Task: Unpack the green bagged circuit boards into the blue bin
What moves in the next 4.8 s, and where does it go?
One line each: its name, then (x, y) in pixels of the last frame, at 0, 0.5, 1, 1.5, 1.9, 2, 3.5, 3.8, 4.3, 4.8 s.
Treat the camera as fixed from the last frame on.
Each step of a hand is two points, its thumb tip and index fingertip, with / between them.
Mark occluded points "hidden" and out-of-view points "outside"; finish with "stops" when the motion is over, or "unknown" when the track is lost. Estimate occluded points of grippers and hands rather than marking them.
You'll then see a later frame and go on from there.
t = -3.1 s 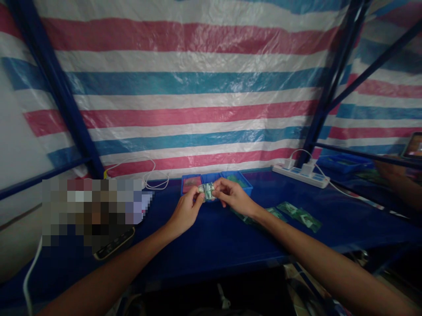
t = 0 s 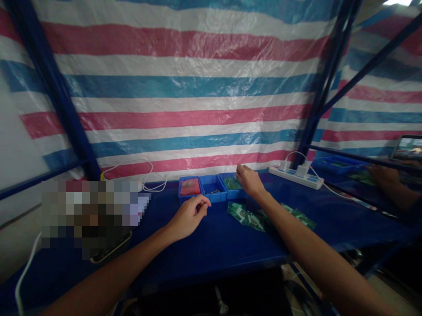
green bagged circuit board: (237, 211) (237, 211) (237, 211) (237, 211) (237, 211) (237, 210) (208, 198) stops
left hand: (207, 206)/(211, 206) (208, 207)/(212, 208) (208, 207)/(212, 208) (209, 211)/(212, 214) (209, 210)/(212, 215) (209, 210)/(212, 215) (205, 197)/(203, 205) (208, 200)/(205, 205) stops
right hand: (238, 174)/(238, 174) (239, 174)/(236, 172) (238, 176)/(237, 177) (234, 215)/(228, 204) (234, 216)/(233, 212) (233, 216)/(233, 212) (209, 199)/(215, 202) stops

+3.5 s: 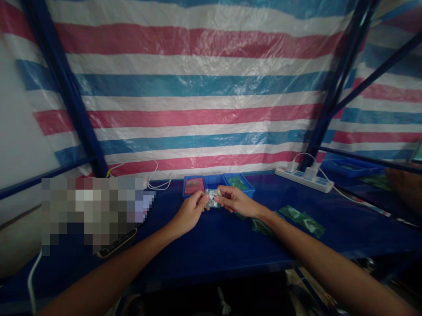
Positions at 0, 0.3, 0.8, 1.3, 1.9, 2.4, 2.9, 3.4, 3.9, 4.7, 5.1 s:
right hand: (214, 199)/(220, 202) (214, 199)/(219, 200) (214, 202)/(217, 202) (214, 199)/(217, 201) (215, 196)/(220, 201) (216, 194)/(220, 200) (217, 191)/(219, 200) (218, 190)/(223, 200) (217, 191)/(216, 196) (217, 192)/(218, 197) (216, 195)/(223, 200)

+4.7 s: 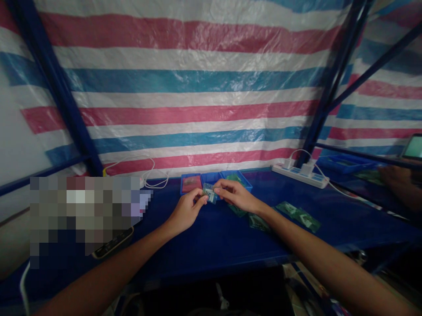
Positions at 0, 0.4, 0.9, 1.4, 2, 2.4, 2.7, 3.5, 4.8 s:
left hand: (208, 197)/(207, 203) (210, 198)/(207, 200) (209, 197)/(207, 199) (207, 194)/(206, 198) (209, 195)/(208, 198) (206, 192)/(208, 192) (205, 191)/(209, 190) (206, 195)/(207, 192) (205, 194)/(205, 193)

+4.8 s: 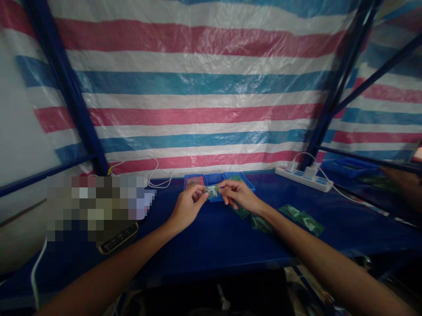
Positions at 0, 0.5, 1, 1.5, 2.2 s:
green bagged circuit board: (212, 190) (217, 190) (226, 179) (236, 172) (236, 180)
left hand: (208, 194)/(208, 193) (210, 197)/(214, 191) (211, 199)/(214, 196) (212, 202)/(215, 202) (213, 203)/(217, 204)
right hand: (219, 190)/(217, 191) (221, 183)/(218, 187) (229, 179)/(229, 176) (242, 173)/(238, 171) (234, 179)/(235, 181)

